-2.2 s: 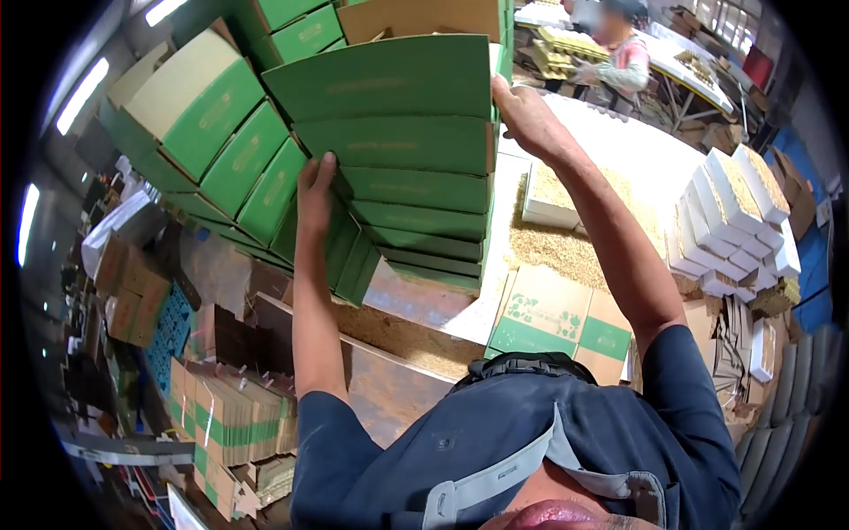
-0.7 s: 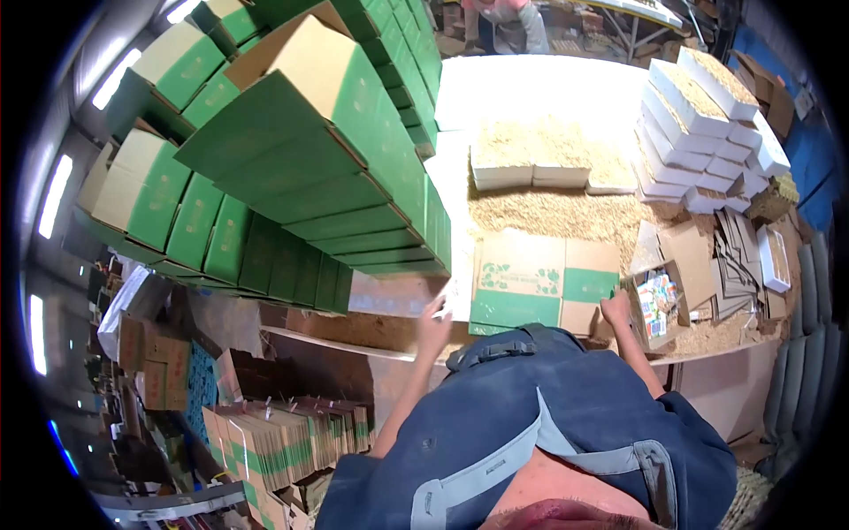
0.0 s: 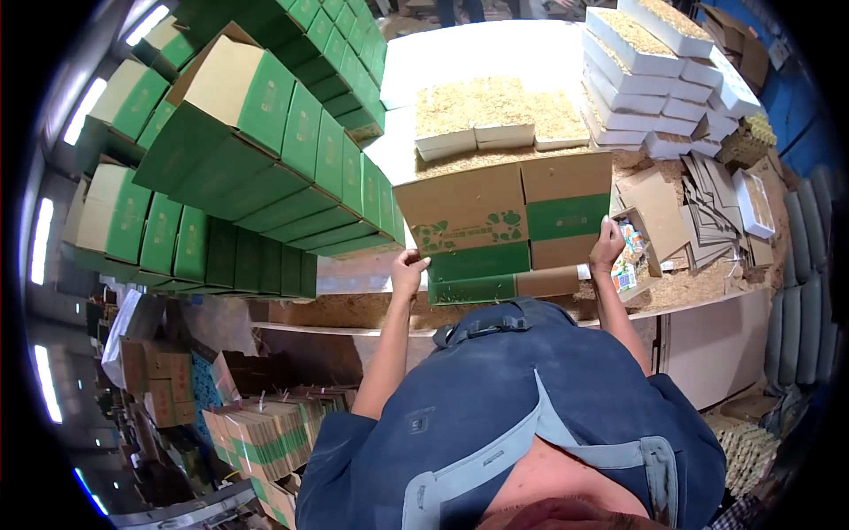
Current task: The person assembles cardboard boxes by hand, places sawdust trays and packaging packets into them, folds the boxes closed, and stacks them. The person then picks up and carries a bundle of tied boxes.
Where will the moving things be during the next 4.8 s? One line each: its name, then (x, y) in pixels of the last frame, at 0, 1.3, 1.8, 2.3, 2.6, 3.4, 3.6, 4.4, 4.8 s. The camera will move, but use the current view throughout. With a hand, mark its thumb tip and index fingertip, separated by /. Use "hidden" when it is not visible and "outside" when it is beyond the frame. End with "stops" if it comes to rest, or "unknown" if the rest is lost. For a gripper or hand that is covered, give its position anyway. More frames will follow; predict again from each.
green cardboard box: (507, 219) (515, 241) (504, 231) (481, 227) (487, 218) (487, 227) (487, 230) (497, 238) (483, 224)
left hand: (428, 259)/(423, 253) (445, 258)/(442, 254) (440, 215)/(441, 170) (427, 195)/(422, 156) (437, 198)/(435, 159) (448, 260)/(461, 226) (457, 243)/(446, 202) (454, 235)/(442, 202) (446, 226)/(434, 199)
right hand: (606, 218)/(598, 223) (589, 220)/(599, 201) (563, 214)/(562, 178) (527, 202)/(525, 186) (531, 194)/(535, 182) (521, 205)/(525, 205) (522, 201)/(528, 204) (543, 229)/(542, 211) (509, 260)/(541, 223)

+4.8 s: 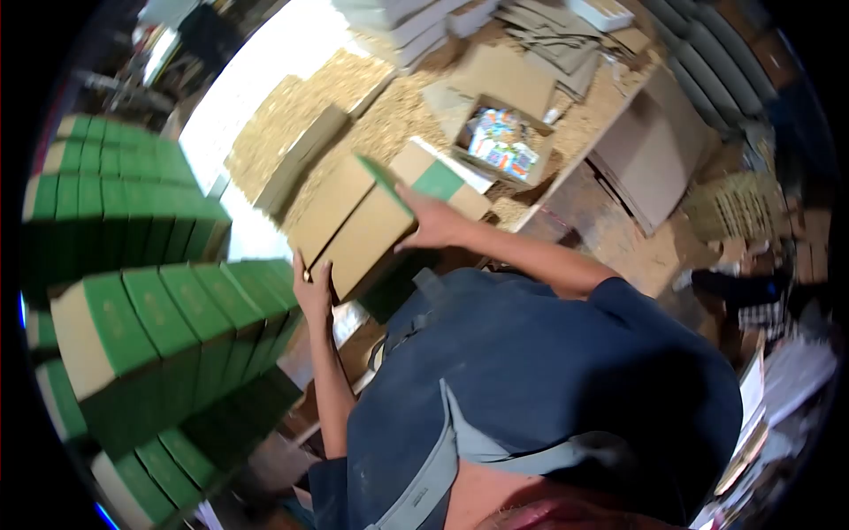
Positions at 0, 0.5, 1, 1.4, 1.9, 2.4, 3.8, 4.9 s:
green cardboard box: (356, 232) (370, 257) (379, 225) (384, 224) (378, 231) (371, 234) (411, 244) (407, 256)
white foam tray of sawdust: (302, 119) (302, 119) (302, 119) (302, 119) (304, 113) (303, 113) (378, 213) (379, 227)
left hand: (327, 263)/(301, 249) (308, 280)/(330, 277) (331, 258)/(348, 257) (360, 268)/(335, 256) (355, 278)/(330, 260) (354, 278)/(331, 262) (353, 260)/(336, 249) (332, 270)/(342, 260)
right hand: (400, 244)/(400, 187) (419, 240)/(388, 200) (342, 177)/(369, 167) (336, 126)/(350, 113) (314, 107)/(320, 117) (328, 96)/(328, 106) (386, 149)/(390, 147) (394, 163)/(383, 161)

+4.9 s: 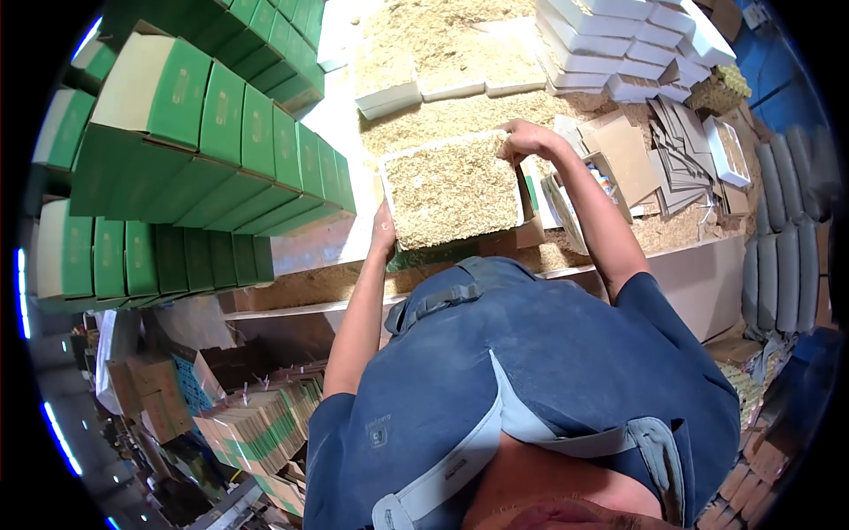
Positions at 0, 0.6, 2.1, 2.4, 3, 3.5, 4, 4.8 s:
green cardboard box: (454, 232) (450, 237) (465, 192) (466, 184) (445, 212) (449, 188) (462, 192) (461, 193)
brown cardboard sheet: (621, 152) (621, 152) (628, 163) (654, 147) (443, 183) (461, 191) (471, 195) (476, 196)
left hand: (387, 197)/(399, 196) (389, 196)/(401, 195) (457, 232)/(475, 190) (448, 215)/(456, 188) (417, 212)/(414, 190) (455, 221)/(472, 189) (466, 229)/(489, 197) (464, 229)/(487, 196)
right hand: (504, 153)/(495, 145) (509, 161)/(488, 151) (643, 196)/(647, 198) (671, 174)/(674, 174) (493, 182)/(496, 162) (504, 191)/(504, 159) (612, 217)/(615, 215) (592, 208)/(589, 201)

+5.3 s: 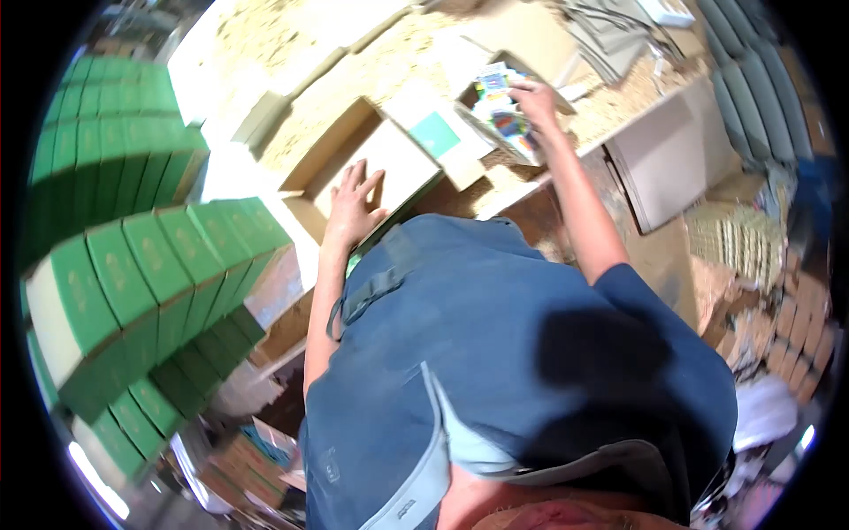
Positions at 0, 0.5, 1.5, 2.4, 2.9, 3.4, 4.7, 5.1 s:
green cardboard box: (361, 175) (352, 191) (370, 171) (337, 142) hidden (66, 379) (63, 367) (62, 354)
brown cardboard sheet: (375, 170) (354, 208) hidden hidden hidden hidden hidden hidden
small colorful packet: (497, 86) (353, 182) hidden (335, 139) hidden hidden hidden hidden
left hand: (385, 214)/(380, 173) (311, 227)/(286, 218) (358, 210)/(334, 185) (253, 291)/(247, 283) (97, 410)/(96, 396) (101, 416)/(97, 400) (101, 411)/(95, 390) (165, 433)/(153, 421)
right hand: (509, 93)/(506, 86) (370, 164)/(370, 155) (398, 159)/(409, 133) (393, 113)/(382, 113) unknown

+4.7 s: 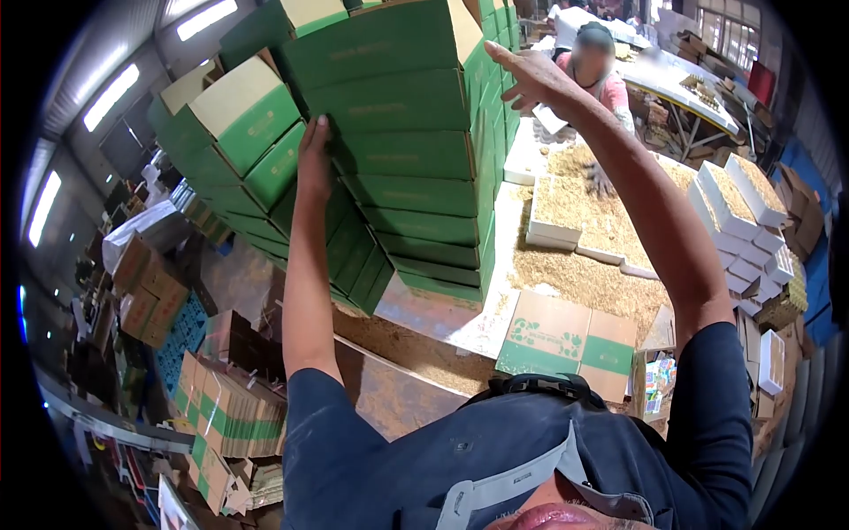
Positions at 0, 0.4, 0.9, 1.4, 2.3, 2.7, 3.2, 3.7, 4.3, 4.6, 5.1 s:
green cardboard box: (568, 343) (568, 343) (576, 346) (572, 350) (599, 303) (603, 331) (604, 333) (613, 334) (596, 333) (590, 333) (580, 338)
left hand: (321, 118)/(328, 112) (327, 221)/(330, 203) (512, 362)/(505, 345) (506, 337)/(502, 334) (517, 326)/(519, 307) (536, 315)/(538, 319) (548, 334)/(551, 331) (554, 331)/(554, 319) (552, 319)/(557, 284) (546, 347)/(558, 304) (536, 377)/(553, 342)
right hand: (486, 47)/(501, 60) (589, 184)/(582, 178) (614, 390)/(622, 381) (630, 377)/(635, 376) (670, 335)/(664, 333) (674, 328)/(670, 326) (663, 321)/(665, 316) (666, 330)/(666, 321) (623, 333)/(624, 323) (618, 315)/(622, 310) (599, 324)/(603, 322)

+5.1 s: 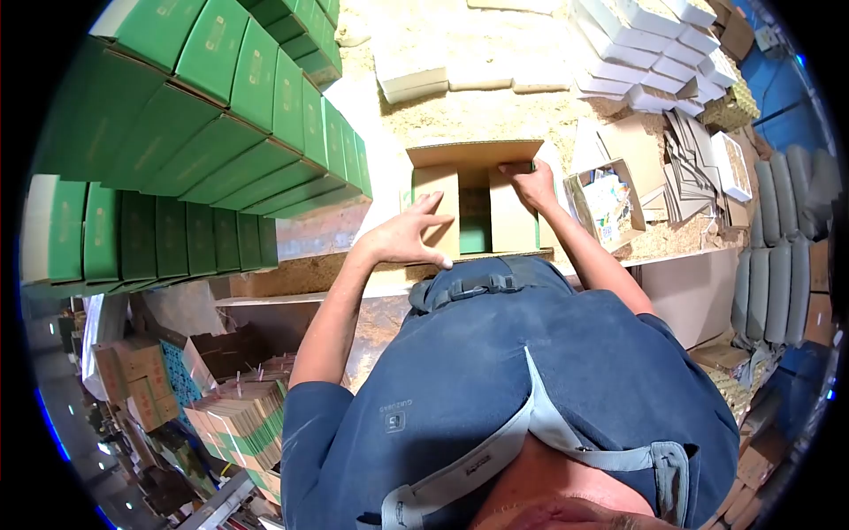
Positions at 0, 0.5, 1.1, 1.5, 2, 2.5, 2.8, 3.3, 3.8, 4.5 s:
green cardboard box: (478, 201) (478, 198) (483, 200) (476, 208) (469, 221) (472, 186) (474, 192) stops
white foam tray of sawdust: (410, 57) (410, 57) (410, 57) (410, 57) (410, 57) (410, 57) (410, 57) (408, 57) (408, 59) (431, 64)
left hand: (445, 267)/(450, 214) (439, 222)/(427, 185) (441, 219)/(428, 188) (427, 202)/(420, 175) (388, 189)/(411, 200) (404, 178)/(414, 191) (431, 209)/(415, 192) stops
right hand: (504, 168)/(508, 162) (519, 157)/(521, 146) (537, 207)/(532, 194) (511, 232)/(535, 183) (542, 224)/(538, 172) (493, 126)/(516, 140) (471, 87)/(485, 93) (431, 64)/(432, 68) (430, 64)/(436, 70) (463, 58)/(464, 64)

